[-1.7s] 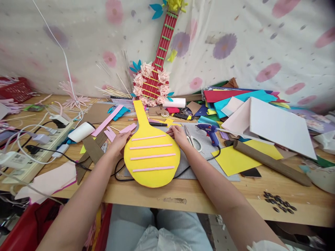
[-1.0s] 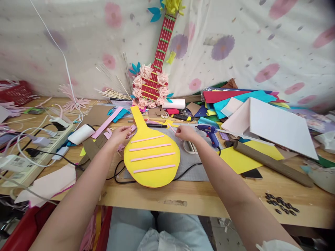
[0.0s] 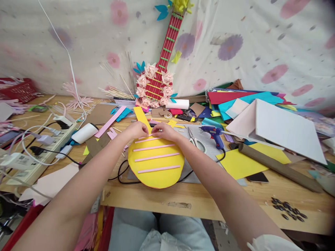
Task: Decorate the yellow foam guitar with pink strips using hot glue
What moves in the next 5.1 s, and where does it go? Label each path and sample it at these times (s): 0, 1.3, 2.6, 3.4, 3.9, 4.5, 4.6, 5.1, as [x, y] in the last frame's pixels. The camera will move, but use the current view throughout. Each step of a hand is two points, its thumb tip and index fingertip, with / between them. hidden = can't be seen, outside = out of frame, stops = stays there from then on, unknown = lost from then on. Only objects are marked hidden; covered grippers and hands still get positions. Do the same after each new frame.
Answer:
narrow pink strip: [149, 135] [153, 133] [157, 128] [159, 130] [154, 121] [152, 133] stops
white-handled scissors: [195, 141] [195, 141] [204, 141] [189, 143] [199, 138] stops
left hand: [147, 136]/[148, 136] [146, 136]/[146, 136] [157, 129]/[159, 124] [157, 131]/[159, 127] [154, 127]/[154, 126] [147, 135]/[150, 134] stops
right hand: [153, 134]/[152, 133] [170, 130]/[169, 130] [180, 136]/[187, 133] [171, 139]/[178, 137] [185, 137]/[192, 135] [189, 141]/[194, 140] stops

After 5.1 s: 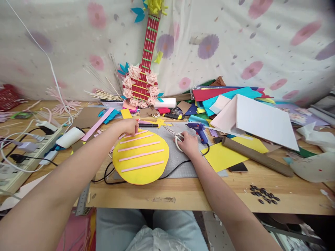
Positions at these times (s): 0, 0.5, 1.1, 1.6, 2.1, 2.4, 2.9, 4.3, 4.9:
narrow pink strip: [137, 133] [137, 133] [137, 133] [137, 133] [137, 133] [139, 125] [140, 126] [142, 129] [142, 132]
blue hot glue gun: [198, 130] [198, 130] [198, 130] [198, 129] [200, 127] [192, 124] [163, 130] [164, 122] [167, 119]
left hand: [133, 136]/[136, 135] [133, 135]/[135, 134] [132, 136]/[135, 134] [133, 136]/[135, 134] [133, 135]/[135, 134] [140, 128]/[139, 126] [140, 127]/[143, 124] [142, 131]/[144, 130] [142, 134]/[145, 132]
right hand: [176, 138]/[181, 136] [178, 137]/[181, 133] [200, 141]/[205, 139] [194, 132]/[198, 134] [195, 131]/[197, 132] [187, 129]/[185, 130] [159, 133]/[165, 138] [161, 126]/[167, 130] [163, 122]/[170, 127]

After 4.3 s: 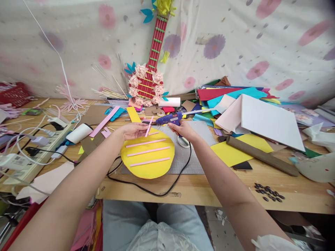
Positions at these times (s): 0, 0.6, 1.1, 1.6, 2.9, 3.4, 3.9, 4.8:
narrow pink strip: [149, 126] [149, 129] [149, 128] [149, 128] [145, 120] [146, 126] [146, 129] [142, 130]
blue hot glue gun: [171, 120] [174, 117] [172, 120] [169, 123] [201, 124] stops
left hand: [149, 128]/[151, 127] [149, 131]/[152, 129] [150, 130]/[152, 128] [150, 130]/[151, 129] [142, 125]/[143, 124] [141, 130]/[143, 131] [141, 130]/[143, 132] [133, 122]/[134, 122]
right hand: [167, 123]/[173, 128] [170, 119]/[176, 125] [168, 123]/[174, 127] [166, 127]/[173, 130] [197, 126]/[202, 129] [182, 132]/[187, 135] [156, 125]/[156, 126] [156, 125]/[155, 126]

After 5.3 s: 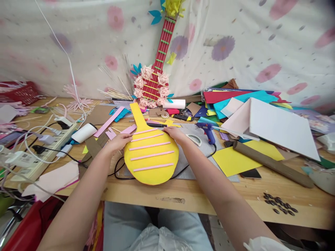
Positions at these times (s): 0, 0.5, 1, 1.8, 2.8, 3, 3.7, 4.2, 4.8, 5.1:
yellow foam guitar: [150, 151] [153, 128] [153, 128] [153, 127] [153, 128] [154, 128] [155, 127] [153, 127] [155, 126] [156, 129]
narrow pink strip: [146, 131] [152, 113] [151, 113] [152, 112] [149, 112] [150, 113] [150, 112] [150, 112] [155, 112] [157, 114]
left hand: [137, 137]/[136, 136] [136, 112]/[138, 111] [138, 113]/[135, 113] [140, 112]/[136, 113] [137, 112]/[135, 115] [137, 110]/[134, 114] [143, 112]/[136, 113] [148, 112]/[136, 110] [145, 108]/[137, 111] [148, 105]/[142, 110]
right hand: [163, 127]/[160, 132] [171, 108]/[170, 115] [166, 110]/[169, 115] [167, 110]/[172, 117] [165, 109]/[163, 113] [165, 109]/[163, 114] [162, 109]/[164, 113] [157, 109]/[162, 112] [168, 112]/[165, 111] [172, 118]/[168, 114]

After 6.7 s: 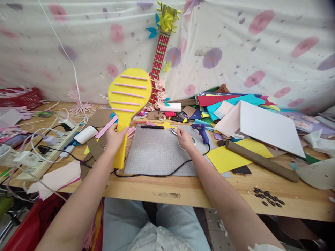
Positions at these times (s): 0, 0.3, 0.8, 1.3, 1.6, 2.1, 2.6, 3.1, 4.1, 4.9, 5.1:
yellow foam guitar: [129, 98] [114, 111] [122, 118] [124, 120] [124, 120] [124, 122] [124, 122] [124, 122] [124, 122] [125, 121] [127, 123]
narrow pink strip: [125, 110] [117, 120] [126, 123] [130, 124] [130, 125] [131, 125] [130, 126] [130, 126] [130, 126] [129, 127] [130, 129]
thin wooden stick: hidden hidden hidden hidden hidden hidden [166, 142] [164, 141] [170, 134] [167, 139] [162, 142]
left hand: [129, 127]/[124, 125] [134, 128]/[127, 129] [139, 128]/[136, 129] [118, 143]/[125, 141] [116, 149]/[122, 149] [134, 140]/[136, 141] [161, 145]/[161, 143] [156, 144]/[157, 145] [148, 141]/[145, 136] [148, 141]/[157, 139] [145, 148]/[156, 147]
right hand: [177, 130]/[176, 135] [162, 137]/[163, 138] [151, 152]/[151, 137] [158, 143]/[159, 132] [160, 140]/[164, 129] [165, 141]/[167, 134] [172, 140]/[172, 142] [174, 138]/[176, 138] [173, 138]/[173, 140] [171, 140]/[175, 145] [167, 143]/[169, 145]

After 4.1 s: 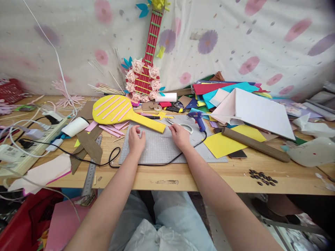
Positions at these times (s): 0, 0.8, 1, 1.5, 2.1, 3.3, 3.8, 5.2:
yellow foam guitar: [116, 112] [118, 111] [120, 112] [128, 114] stops
narrow pink strip: [124, 116] [122, 117] [123, 118] [132, 120] hidden [132, 121] stops
white-handled scissors: [182, 127] [182, 127] [182, 127] [182, 127] [178, 127] [158, 135] [163, 132] [158, 133]
thin wooden stick: [165, 123] [163, 128] [158, 132] [178, 120] [146, 119] [148, 130] [148, 126] [150, 129]
left hand: [143, 131]/[140, 126] [143, 131]/[153, 130] [140, 138]/[151, 137] [147, 142]/[157, 136] [137, 112]/[142, 116] [149, 129]/[151, 134] [149, 128]/[150, 131] [151, 128]/[156, 131]
right hand: [169, 127]/[169, 129] [167, 129]/[172, 134] [163, 132]/[165, 135] [174, 121]/[172, 126] [176, 123]/[177, 125] [152, 140]/[161, 138] [156, 134]/[164, 136] [153, 138]/[160, 133]

